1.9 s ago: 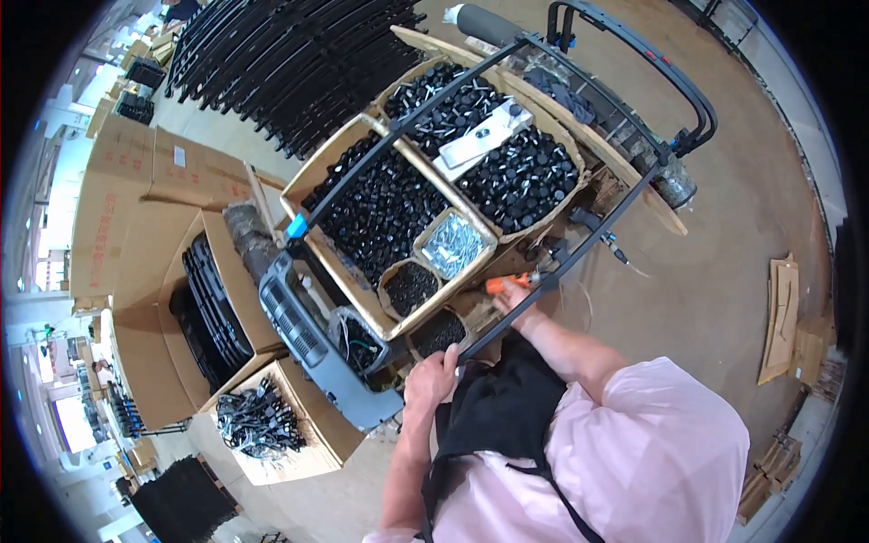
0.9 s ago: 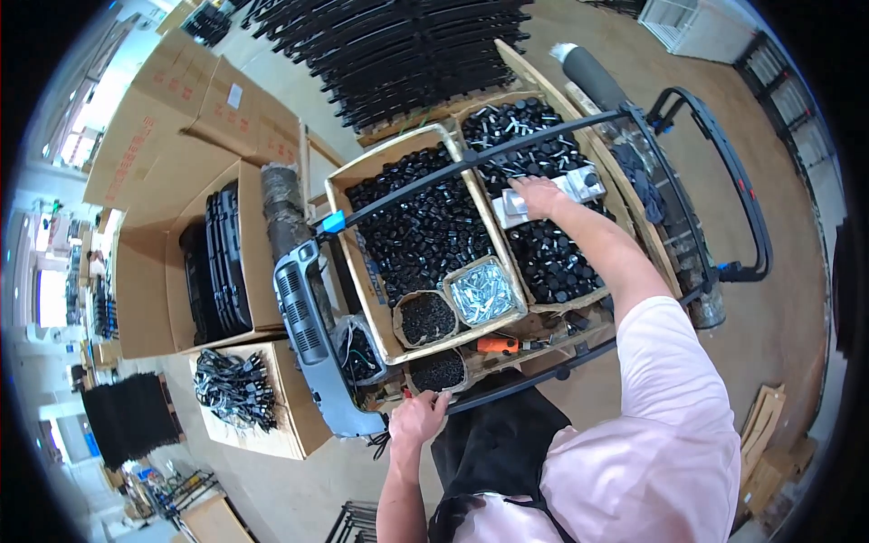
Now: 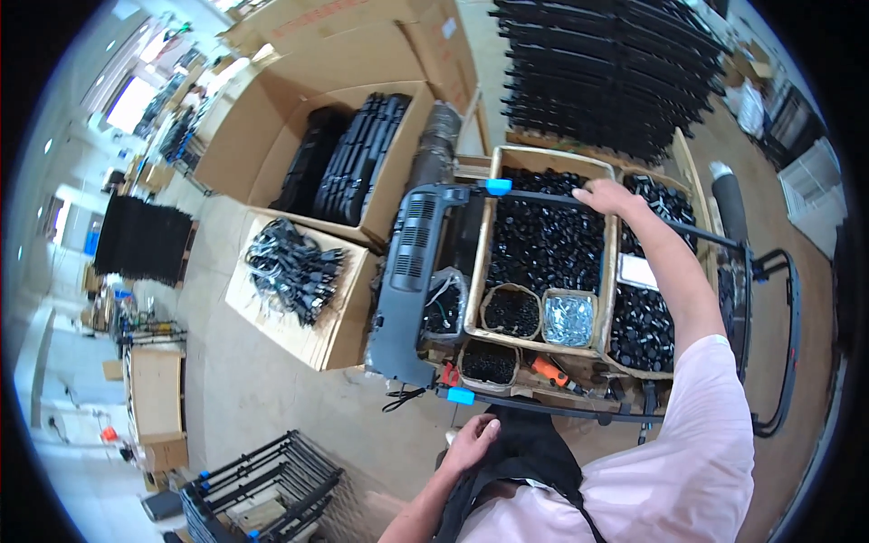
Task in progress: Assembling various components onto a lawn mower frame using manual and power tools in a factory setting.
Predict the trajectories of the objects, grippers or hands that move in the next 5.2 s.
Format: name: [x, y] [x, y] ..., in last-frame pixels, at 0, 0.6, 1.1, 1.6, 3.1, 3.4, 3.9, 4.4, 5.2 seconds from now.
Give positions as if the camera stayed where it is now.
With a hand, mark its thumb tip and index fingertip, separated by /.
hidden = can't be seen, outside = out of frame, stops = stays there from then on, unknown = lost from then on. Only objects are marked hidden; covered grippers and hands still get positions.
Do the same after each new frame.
black tube frame with vented plastic console: [405, 282] [315, 326] [120, 397] [163, 342] [263, 326] [275, 311] [269, 315] [270, 348] [270, 348]
left hand: [494, 422]/[493, 417] [436, 400]/[461, 397] [237, 408]/[251, 398] [209, 372]/[221, 365] [276, 328]/[303, 316] [273, 323]/[303, 313] [275, 323]/[303, 312] [363, 406]/[371, 407] [402, 408]/[402, 413]
right hand: [578, 195]/[590, 195] [564, 151]/[574, 153] [209, 333]/[236, 271] [304, 435]/[301, 422] [390, 375]/[399, 368] [413, 356]/[414, 340] [397, 362]/[406, 348] [436, 398]/[443, 393] [530, 450]/[538, 434]

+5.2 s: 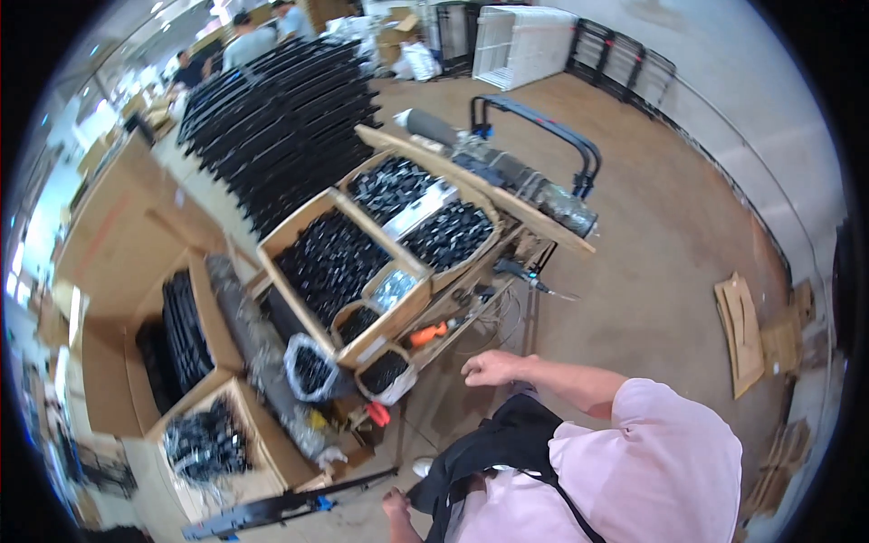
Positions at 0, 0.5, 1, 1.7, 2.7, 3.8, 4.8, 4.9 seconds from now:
black tube frame with blue clips: [540, 122] [549, 124] [581, 133] [660, 187] [397, 269] [393, 300] [402, 273] [414, 262]
black pneumatic drill with air hose: [516, 271] [516, 271] [516, 271] [516, 271] [516, 271] [516, 271] [587, 187] [588, 163]
left hand: [392, 487]/[398, 490] [457, 386]/[452, 391] [524, 286]/[519, 290] [671, 219]/[667, 233] [328, 376]/[337, 379] [309, 383]/[298, 380] [563, 167]/[565, 172] [577, 152]/[582, 161]
right hand: [471, 381]/[466, 371] [588, 156]/[589, 158] [609, 170]/[612, 181] [623, 344]/[607, 351] [623, 142]/[616, 145] [504, 289]/[510, 278] [592, 202]/[600, 211] [588, 182]/[597, 192]

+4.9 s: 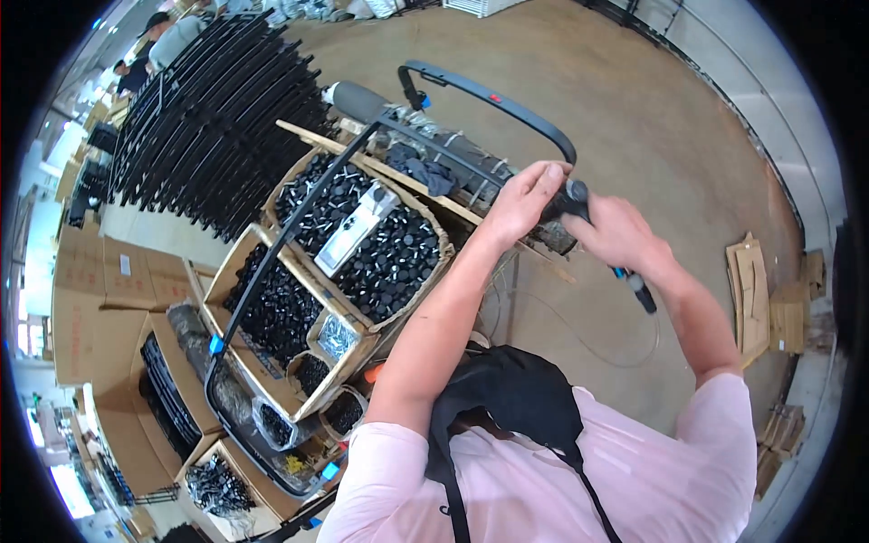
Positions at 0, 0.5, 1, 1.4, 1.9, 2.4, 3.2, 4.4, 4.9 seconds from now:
black pneumatic drill with air hose: [573, 201] [562, 173] [561, 180] [561, 189] [563, 185] [410, 101] [352, 77] [349, 77] [243, 208]
left hand: [558, 173]/[567, 176] [565, 163]/[566, 164] [567, 173]/[567, 175] [566, 178]/[567, 180] [580, 172]/[580, 177] [419, 83]/[426, 90] [354, 68]/[362, 73] [336, 79]/[337, 91] [240, 201]/[255, 197]
right hand: [572, 224]/[586, 229] [554, 198]/[570, 204] [554, 207]/[569, 208] [555, 218]/[564, 224] [564, 216]/[568, 216] [416, 126]/[435, 133] [363, 94]/[377, 99] [364, 93]/[370, 94] [267, 212]/[285, 208]

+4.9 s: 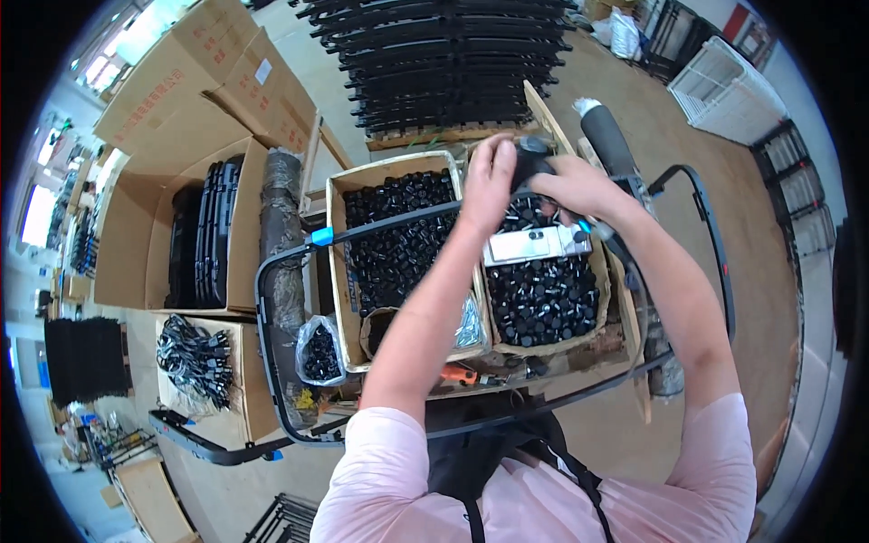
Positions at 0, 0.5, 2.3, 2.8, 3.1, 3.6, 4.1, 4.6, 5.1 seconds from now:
black pneumatic drill with air hose: [532, 166] [489, 160] [547, 235] [558, 423] [548, 436] [545, 431] [541, 435] [556, 437] [559, 427]
left hand: [512, 144]/[515, 149] [486, 121]/[495, 143] [558, 190]/[562, 209] [577, 406]/[577, 409] [565, 416]/[567, 413] [561, 414]/[563, 412] [551, 422]/[553, 420] [561, 420]/[559, 413] [570, 411]/[568, 411]
right hand: [538, 187]/[546, 196] [486, 178]/[500, 184] [548, 257]/[566, 269] [551, 444]/[575, 440] [548, 454]/[562, 447] [546, 451]/[559, 440] [543, 454]/[554, 437] [543, 456]/[551, 439] [556, 447]/[555, 437]

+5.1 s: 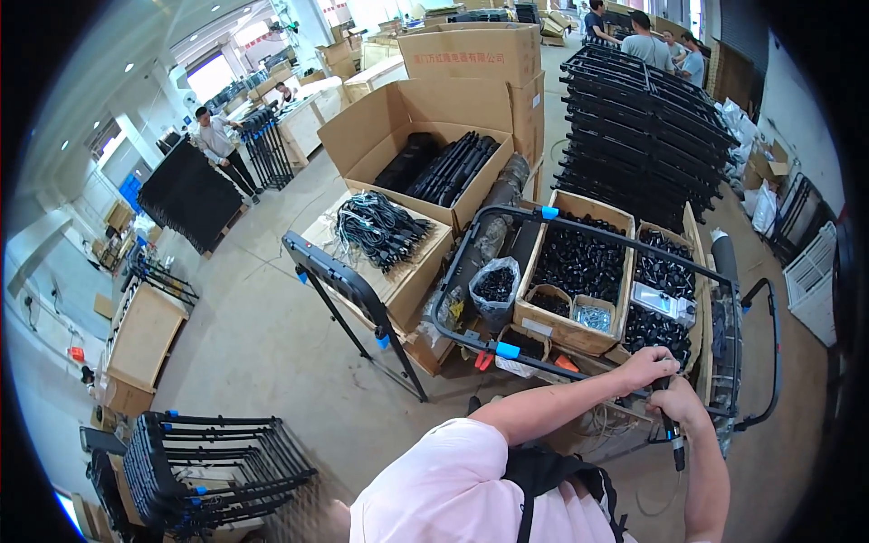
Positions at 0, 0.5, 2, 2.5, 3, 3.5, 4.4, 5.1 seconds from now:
black pneumatic drill with air hose: [661, 386] [648, 347] [530, 270] [531, 266] [528, 254] [537, 257] [537, 265] [545, 268]
left hand: [675, 366]/[670, 374] [647, 305]/[643, 314] [536, 254]/[524, 268] [538, 250]/[520, 260] [537, 246]/[518, 256] [541, 249]/[524, 259] [544, 255]/[528, 261] [550, 256]/[533, 259]
right hand: [653, 405]/[653, 400] [642, 369]/[653, 339] [530, 284]/[543, 264] [530, 280]/[545, 257] [530, 278]/[535, 255] [531, 282]/[536, 257] [537, 288]/[546, 267] [546, 290]/[556, 269]

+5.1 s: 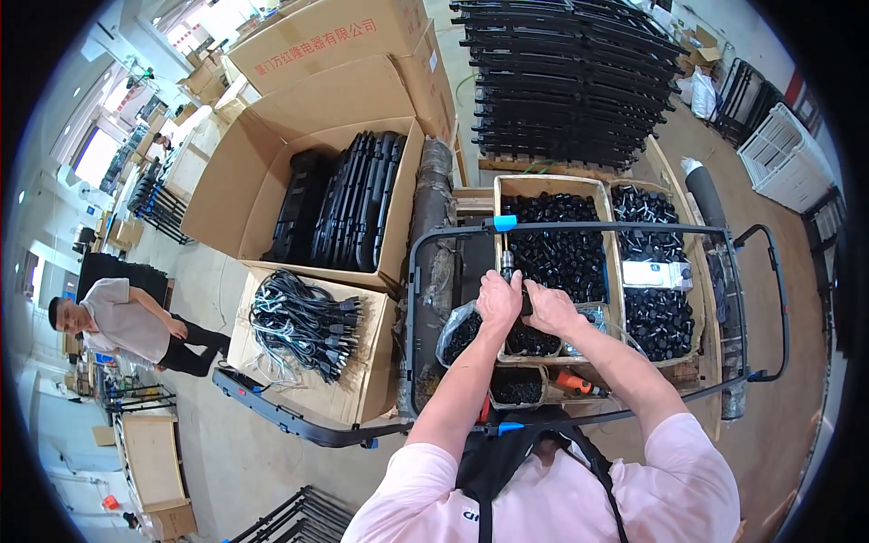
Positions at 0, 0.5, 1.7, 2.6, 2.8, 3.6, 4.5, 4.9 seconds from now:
black pneumatic drill with air hose: [516, 291] [518, 289] [517, 283] [519, 293] [520, 310] [501, 475] [499, 457] [498, 455]
left hand: [518, 273]/[496, 280] [520, 270]/[495, 275] [523, 265]/[496, 267] [525, 279]/[498, 281] [524, 297]/[501, 303] [502, 463]/[499, 466] [500, 449]/[494, 453] [501, 446]/[494, 449]
right hand: [525, 318]/[530, 288] [527, 313]/[531, 278] [526, 310]/[524, 282] [527, 323]/[527, 295] [531, 346]/[531, 316] [517, 499]/[514, 473] [508, 487]/[512, 453] [508, 485]/[509, 460]

